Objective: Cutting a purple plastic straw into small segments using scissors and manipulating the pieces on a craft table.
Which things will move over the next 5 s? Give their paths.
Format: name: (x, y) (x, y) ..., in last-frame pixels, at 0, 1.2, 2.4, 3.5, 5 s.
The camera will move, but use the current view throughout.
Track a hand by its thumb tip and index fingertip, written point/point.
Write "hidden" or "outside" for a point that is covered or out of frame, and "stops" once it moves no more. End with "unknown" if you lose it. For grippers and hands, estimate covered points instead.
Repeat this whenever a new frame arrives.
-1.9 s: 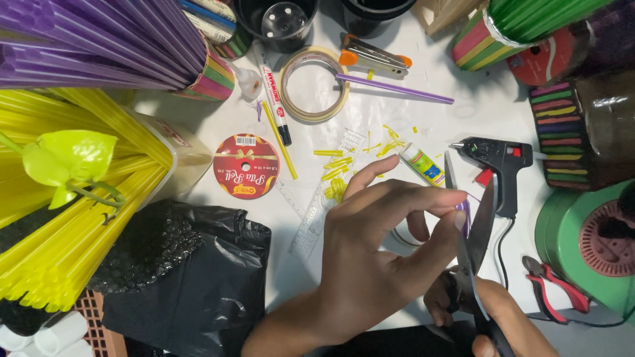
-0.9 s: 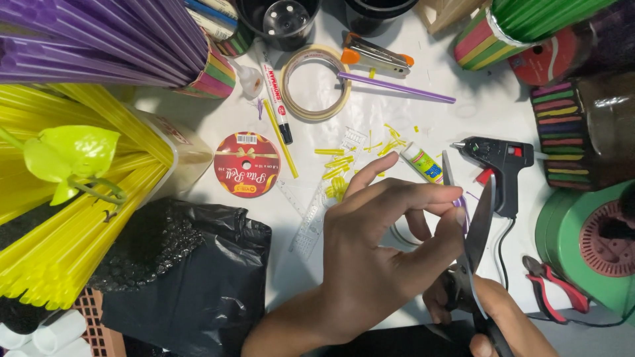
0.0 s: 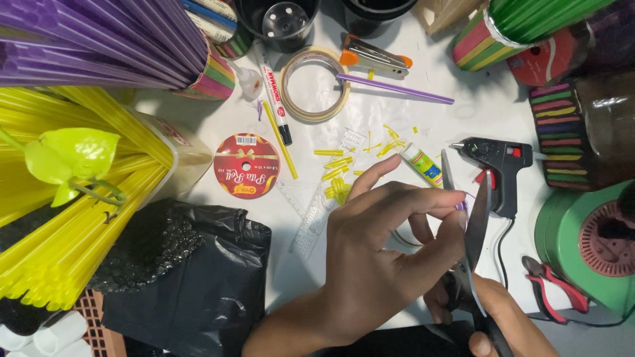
left hand: (454, 218)/(460, 204) (450, 216)/(456, 205) (451, 211)/(457, 203) (455, 217)/(469, 210) (459, 216)/(445, 209)
right hand: (486, 338)/(438, 318) (486, 333)/(446, 323) (478, 325)/(447, 321) stops

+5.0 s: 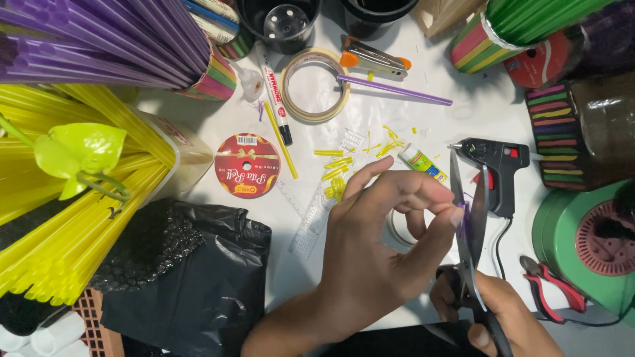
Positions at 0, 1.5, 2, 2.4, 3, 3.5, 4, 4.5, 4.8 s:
black-handled scissors: (469, 269) (468, 270) (469, 270) (470, 270) (463, 282) (464, 277) (465, 274) (471, 263) (586, 260)
short fringed purple straw piece: (464, 216) (461, 227) (462, 231) (463, 231) (452, 210) (454, 213) (458, 213) (441, 204) (458, 232)
left hand: (458, 212)/(444, 206) (453, 217)/(408, 228) (455, 218)/(408, 231) (457, 219)/(409, 232) (440, 201)/(397, 213) (445, 207)/(421, 204) (451, 207)/(426, 206) (427, 196)/(415, 192) (448, 221)/(432, 202)
right hand: (480, 325)/(447, 317) (480, 325)/(445, 316) (480, 323)/(446, 317) (480, 324)/(447, 316) (485, 341)/(434, 323) (488, 341)/(436, 322) (487, 335)/(438, 322) (461, 328)/(439, 296) (500, 282)/(519, 259)

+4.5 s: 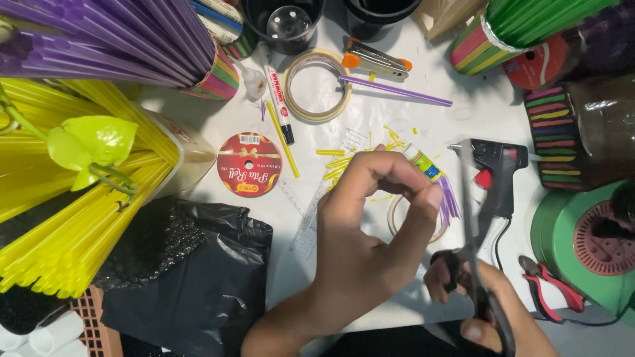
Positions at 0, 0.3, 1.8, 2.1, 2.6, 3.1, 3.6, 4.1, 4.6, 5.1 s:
black-handled scissors: (472, 260) (586, 256) (598, 228) (588, 223) (472, 273) (468, 270) (470, 271) (468, 271) stops
short fringed purple straw piece: (446, 198) (462, 226) (476, 223) (472, 219) (454, 203) (462, 204) stops
left hand: (432, 190)/(419, 187) (452, 215)/(436, 197) (466, 229)/(448, 192) (465, 223)/(438, 198) (447, 200)/(410, 193) (454, 207)/(413, 207) (459, 211)/(416, 220) (455, 211)/(413, 224) stops
right hand: (463, 323)/(441, 293) (500, 278)/(520, 256) (493, 236)/(532, 238) (481, 226)/(510, 235) (486, 346)/(445, 315) (483, 345)/(433, 315) (480, 342)/(432, 313) (480, 345)/(436, 317) (475, 334)/(432, 315) (468, 328)/(446, 317)

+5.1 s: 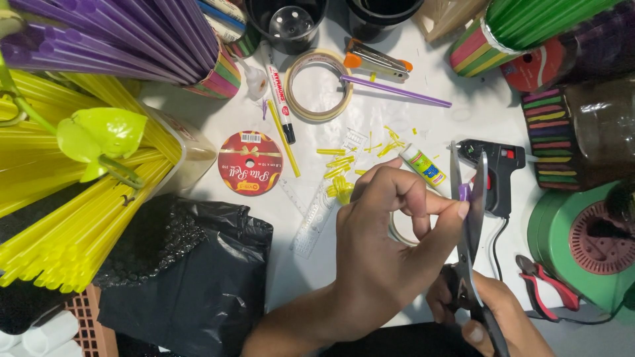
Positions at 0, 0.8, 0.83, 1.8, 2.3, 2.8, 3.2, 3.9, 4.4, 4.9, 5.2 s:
short fringed purple straw piece: (464, 200) (462, 212) (462, 212) (463, 213) (460, 213) (461, 216) (468, 222) (466, 221) (469, 212) stops
left hand: (455, 205)/(415, 219) (456, 192)/(441, 188) (454, 190)/(442, 188) (458, 195)/(439, 196) (455, 195)/(436, 199) (457, 195)/(439, 198) (467, 205)/(443, 202) (463, 205)/(441, 202) (458, 199)/(438, 201) stops
right hand: (470, 323)/(447, 314) (471, 322)/(448, 316) (472, 323)/(448, 317) (475, 329)/(449, 311) (471, 325)/(450, 312) (471, 324)/(451, 316) (485, 326)/(442, 319) (478, 324)/(448, 313) (492, 347)/(436, 322) (489, 345)/(441, 321) (491, 343)/(442, 323)

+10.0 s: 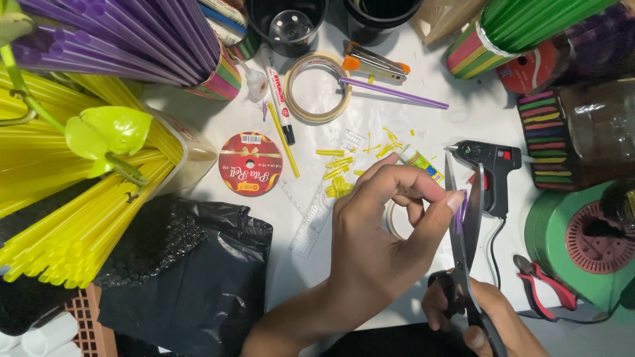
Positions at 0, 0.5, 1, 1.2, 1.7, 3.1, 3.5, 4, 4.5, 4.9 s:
black-handled scissors: (462, 273) (462, 273) (461, 275) (461, 274) (460, 275) (449, 250) (398, 265) (403, 262) stops
short fringed purple straw piece: (460, 211) (459, 212) (455, 210) (454, 210) (454, 210) (416, 164) (406, 188) (403, 198) (400, 196) (401, 201)
left hand: (455, 194)/(435, 197) (456, 194)/(433, 198) (450, 191)/(432, 197) (452, 190)/(433, 195) (450, 190)/(432, 196) (402, 156)/(410, 148) (389, 186)/(391, 179) (388, 202)/(385, 197) (399, 206)/(394, 203) (393, 201)/(396, 202)
right hand: (481, 328)/(440, 318) (477, 324)/(439, 325) (472, 323)/(445, 317) (471, 323)/(448, 316) (469, 322)/(448, 316) (434, 288)/(455, 271) (412, 302)/(430, 262) (422, 232)/(431, 197) (405, 202)/(406, 195) (410, 204)/(408, 199)

